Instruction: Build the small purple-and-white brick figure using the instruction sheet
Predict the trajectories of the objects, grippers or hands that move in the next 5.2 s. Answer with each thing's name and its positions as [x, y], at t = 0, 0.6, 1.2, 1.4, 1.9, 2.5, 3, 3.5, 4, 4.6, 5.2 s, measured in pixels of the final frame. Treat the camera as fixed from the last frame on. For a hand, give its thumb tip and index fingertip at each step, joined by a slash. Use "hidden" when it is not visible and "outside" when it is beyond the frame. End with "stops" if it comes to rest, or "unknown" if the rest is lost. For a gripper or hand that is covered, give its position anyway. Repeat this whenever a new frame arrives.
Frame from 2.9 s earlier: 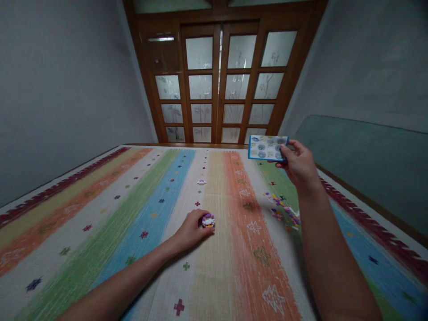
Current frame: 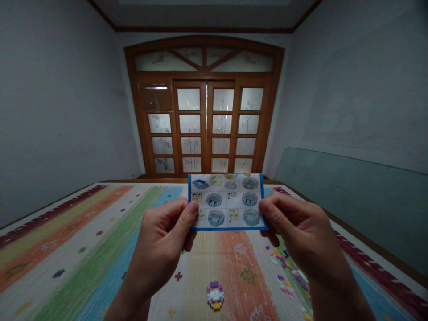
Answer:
blue-bordered instruction sheet: [227, 202] [226, 202] [225, 203] [226, 203] [226, 203] [223, 203] [220, 204] [218, 209] [217, 212] [215, 211] [189, 202]
left hand: [197, 207]/[189, 240] [186, 208]/[183, 244] [188, 216]/[187, 241] [190, 217]/[189, 241] [187, 218]/[191, 240] [210, 218]/[205, 230] [222, 222]/[217, 254] [222, 221]/[217, 259] [220, 221]/[213, 256] [216, 220]/[211, 249] [196, 216]/[184, 246]
right hand: [258, 203]/[262, 227] [255, 204]/[260, 227] [254, 204]/[258, 228] [256, 205]/[260, 228] [256, 206]/[259, 228] [254, 206]/[259, 229] [253, 207]/[260, 234] [251, 210]/[256, 237] [251, 210]/[257, 239] [256, 202]/[255, 229] [219, 307]/[211, 279]

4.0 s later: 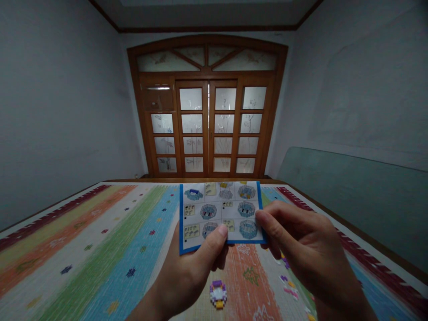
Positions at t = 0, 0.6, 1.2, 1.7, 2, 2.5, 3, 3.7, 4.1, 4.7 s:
blue-bordered instruction sheet: [221, 215] [218, 214] [193, 205] [192, 207] [193, 210] [196, 212] [204, 211] [210, 216] stops
purple-and-white brick figure: [218, 293] [218, 293] [220, 292] hidden hidden hidden hidden [113, 310] stops
left hand: [224, 224]/[217, 259] [220, 223]/[215, 252] [201, 219]/[189, 249] [200, 223]/[194, 240] [206, 227]/[199, 227] [207, 225]/[203, 233] [210, 226]/[204, 253] [211, 231]/[205, 270] [211, 232]/[203, 273] [212, 231]/[204, 270]
right hand: [255, 214]/[261, 243] [260, 206]/[258, 232] [222, 308]/[214, 280] unknown

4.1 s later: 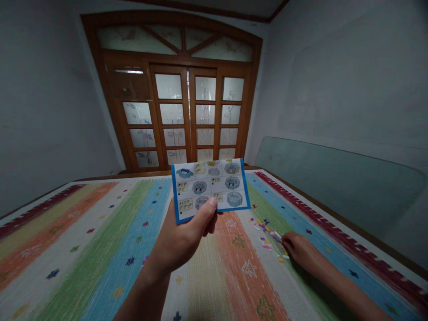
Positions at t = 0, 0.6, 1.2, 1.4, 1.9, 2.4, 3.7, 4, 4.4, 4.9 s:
right hand: [282, 240]/[279, 246] [199, 272]/[191, 274] [242, 249]/[235, 247] [282, 229]/[276, 231] [286, 236]/[280, 239] [292, 247]/[286, 249] [296, 258]/[292, 264] [287, 254]/[284, 260] [284, 255]/[277, 258] [277, 254]/[271, 259]

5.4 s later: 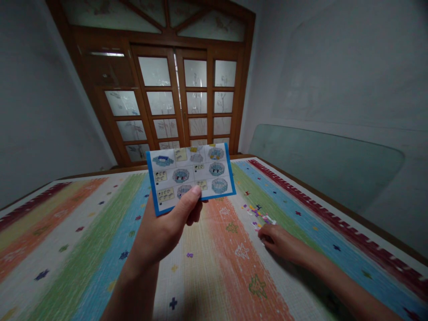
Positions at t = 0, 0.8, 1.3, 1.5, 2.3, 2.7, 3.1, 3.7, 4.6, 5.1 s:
right hand: [267, 240]/[261, 246] [235, 249]/[233, 259] [219, 246]/[212, 248] [220, 202]/[218, 208] [222, 188]/[228, 205] [221, 191]/[229, 209] [242, 174]/[233, 185] [265, 210]/[261, 212] [257, 214]/[253, 215] [257, 215]/[256, 218]

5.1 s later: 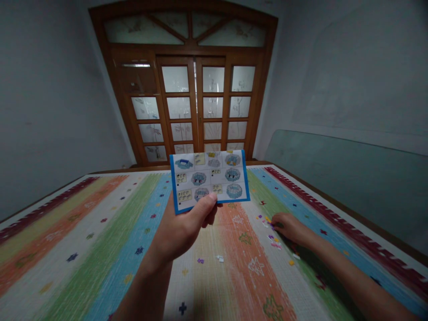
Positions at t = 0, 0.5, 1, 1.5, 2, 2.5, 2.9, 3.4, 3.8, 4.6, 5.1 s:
right hand: [273, 227]/[272, 230] [275, 228]/[270, 230] [272, 227]/[268, 230] [275, 228]/[273, 231] [276, 227]/[274, 230] [277, 226]/[275, 229] [278, 229]/[278, 232] [271, 220]/[271, 226] [270, 223]/[267, 228] [302, 193]/[295, 191] [291, 197]/[286, 198]

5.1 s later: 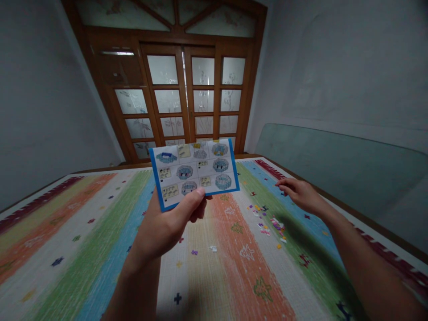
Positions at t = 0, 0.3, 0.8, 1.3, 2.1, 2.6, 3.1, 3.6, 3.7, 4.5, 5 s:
right hand: [279, 187]/[275, 189] [256, 198]/[255, 203] [225, 233]/[222, 236] [228, 245]/[226, 245] [235, 238]/[229, 237] [242, 234]/[239, 236] [239, 239]/[237, 244] [270, 211]/[266, 213] [266, 214]/[263, 215] [240, 225]/[236, 228] [290, 210]/[287, 211]

